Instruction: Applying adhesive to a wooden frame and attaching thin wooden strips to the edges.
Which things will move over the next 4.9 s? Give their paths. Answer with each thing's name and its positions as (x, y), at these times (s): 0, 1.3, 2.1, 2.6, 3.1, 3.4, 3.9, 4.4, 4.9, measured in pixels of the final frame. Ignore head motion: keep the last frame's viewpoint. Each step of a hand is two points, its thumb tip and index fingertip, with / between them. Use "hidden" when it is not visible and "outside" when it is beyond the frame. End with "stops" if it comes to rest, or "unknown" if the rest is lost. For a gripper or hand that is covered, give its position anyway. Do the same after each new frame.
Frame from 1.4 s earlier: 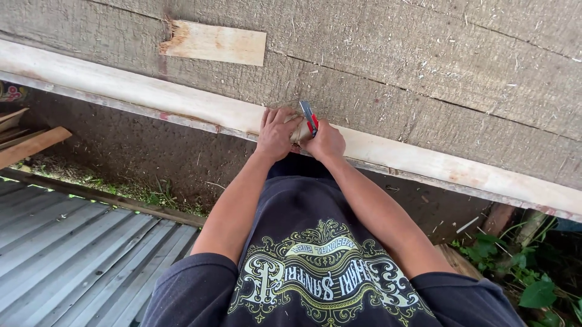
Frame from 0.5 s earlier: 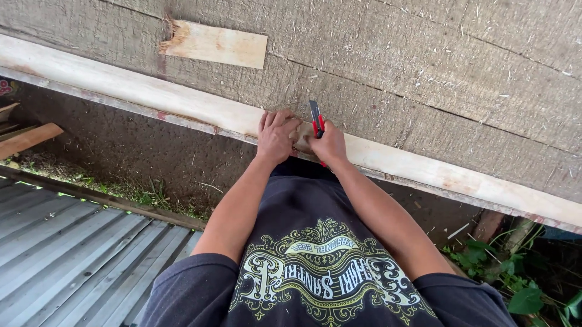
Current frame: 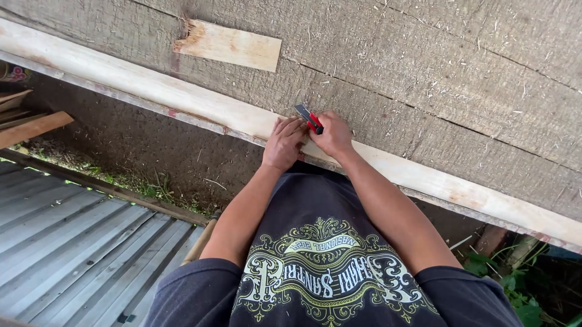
left hand: (303, 143)/(307, 128) (303, 140)/(304, 139) (306, 140)/(302, 143) (307, 141)/(303, 142) (305, 149)/(306, 139) (298, 145)/(303, 140) (295, 141)/(301, 140) (292, 147)/(300, 140) (289, 142)/(300, 139)
right hand: (310, 130)/(315, 119) (308, 133)/(313, 124) (305, 134)/(311, 124) (306, 133)/(310, 126) (306, 132)/(310, 123) (312, 133)/(322, 129) (304, 140)/(319, 137) (306, 145)/(320, 140) (302, 146)/(319, 137)

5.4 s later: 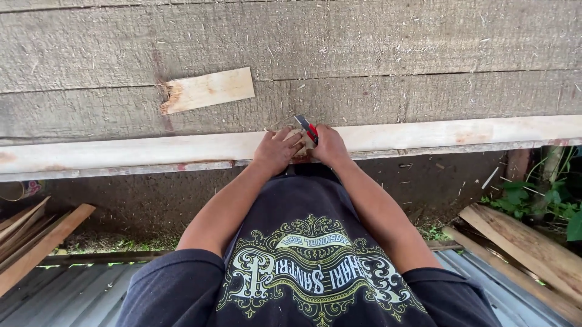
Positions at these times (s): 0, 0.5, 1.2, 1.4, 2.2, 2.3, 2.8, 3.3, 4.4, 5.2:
red utility knife: (309, 130) (313, 126) (315, 123) (316, 125) (306, 133) (305, 131) (313, 126) (313, 124) (317, 125) (336, 55)
left hand: (291, 154)/(300, 146) (288, 154)/(300, 144) (289, 153)/(301, 143) (288, 153)/(300, 143) (286, 155)/(300, 144) (286, 155)/(300, 144) (291, 154)/(301, 139) (298, 159)/(301, 134) (287, 148)/(292, 134) (280, 93)/(281, 79)
right hand: (306, 150)/(316, 137) (306, 146)/(317, 137) (307, 136)/(317, 136) (309, 143)/(319, 137) (306, 153)/(315, 136) (306, 153)/(314, 136) (305, 143)/(318, 135) (305, 139)/(318, 134) (304, 137)/(319, 136) (337, 67)/(345, 52)

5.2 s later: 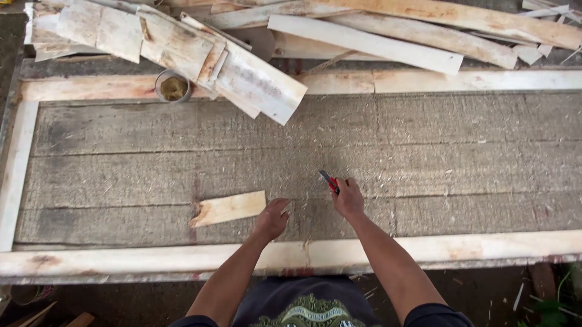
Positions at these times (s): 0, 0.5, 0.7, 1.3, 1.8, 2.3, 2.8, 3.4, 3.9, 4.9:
red utility knife: (331, 183) (349, 176) stops
perforated brown tape strip: (329, 62) (329, 62) (329, 62) (351, 67) (332, 130) (311, 159) (296, 151) (285, 132) (285, 141) (254, 130)
stack of short wood veneer sheets: (218, 65) (218, 65) (218, 65) (218, 65) (218, 65) (218, 65) (228, 60) (230, 31) stops
left hand: (287, 211)/(288, 201) (324, 112)/(319, 99) (329, 94)/(322, 81) (324, 99)/(325, 98) (309, 134)/(316, 134) (283, 147)/(287, 150) (248, 101)/(250, 102) (258, 81)/(263, 72) (263, 96)/(266, 94) (195, 100)/(200, 108)
right hand: (332, 191)/(338, 181) (346, 95)/(346, 82) (332, 74)/(329, 60) (331, 94)/(335, 96) (334, 142)/(329, 140) (297, 114)/(302, 117) (291, 83)/(293, 85) (284, 74)/(305, 74) (266, 97)/(269, 95) (231, 108)/(232, 107)

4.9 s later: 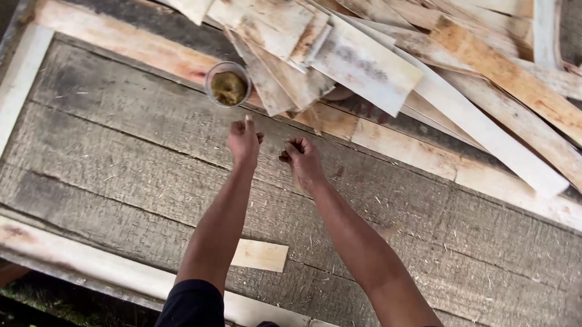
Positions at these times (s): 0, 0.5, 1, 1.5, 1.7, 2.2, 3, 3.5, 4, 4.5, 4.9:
clear plastic cup with yellow-brown lump: (228, 85) (232, 94) (314, 227) (319, 239) stops
perforated brown tape strip: (307, 193) (283, 190) (336, 255) (349, 261) (357, 272) (356, 267) (357, 260) (347, 300) (347, 296) stops
left hand: (247, 117)/(249, 125) (231, 118)/(232, 120) (294, 244)/(293, 252) (313, 261)/(312, 262) (307, 266)/(306, 266) (310, 270)/(312, 258) (326, 284)/(327, 251) (294, 316)/(310, 302) outside outside outside
right hand: (286, 143)/(287, 141) (270, 144)/(272, 136) (323, 236)/(330, 230) (327, 286)/(333, 274) (337, 293)/(337, 289) (336, 277)/(334, 279) (336, 275)/(333, 280) outside outside outside outside

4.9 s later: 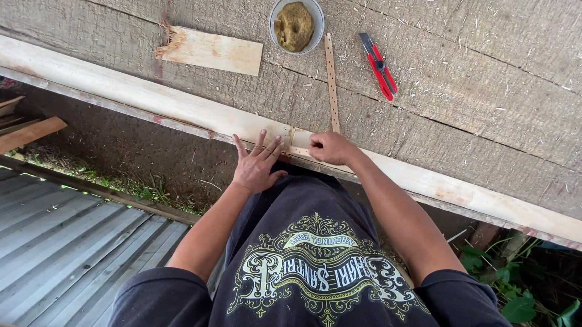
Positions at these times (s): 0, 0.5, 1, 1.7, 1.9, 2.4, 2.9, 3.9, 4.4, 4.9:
perforated brown tape strip: (334, 109) (335, 115) (335, 116) (335, 117) (335, 117) (338, 117) (341, 105) (344, 116) (345, 117) (326, 56)
left hand: (287, 172)/(286, 142) (286, 174)/(287, 144) (285, 175)/(290, 147) (290, 151)/(295, 104) (291, 152)/(295, 104) (294, 153)/(299, 109) (295, 153)/(298, 106) (292, 137)/(276, 99) (291, 130)/(272, 96) (281, 87)/(278, 67)
right hand: (309, 153)/(316, 155) (311, 155)/(316, 160) (310, 158)/(316, 163) (311, 159)/(317, 161) (311, 158)/(318, 160) (312, 151)/(316, 151) (334, 138)/(341, 141) (311, 138)/(317, 137) (310, 136)/(314, 135) (316, 71)/(316, 72)

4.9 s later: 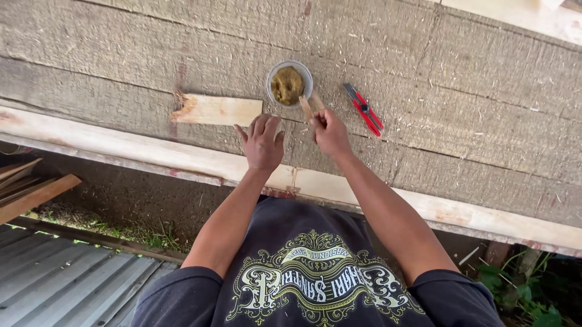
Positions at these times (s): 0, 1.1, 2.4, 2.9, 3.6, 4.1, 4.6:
perforated brown tape strip: (319, 106) (332, 112) (337, 155) stops
left hand: (282, 134)/(279, 118) (300, 124)/(293, 91) (307, 204)/(301, 179) (309, 208)/(301, 179) (303, 203)/(299, 180) (293, 191)/(283, 163) (291, 180)/(277, 151)
right hand: (312, 119)/(312, 120) (316, 136)/(317, 131) (305, 181)/(311, 184) (305, 182)/(311, 185) (303, 192)/(302, 191) (299, 176)/(307, 166) (300, 177)/(309, 166)

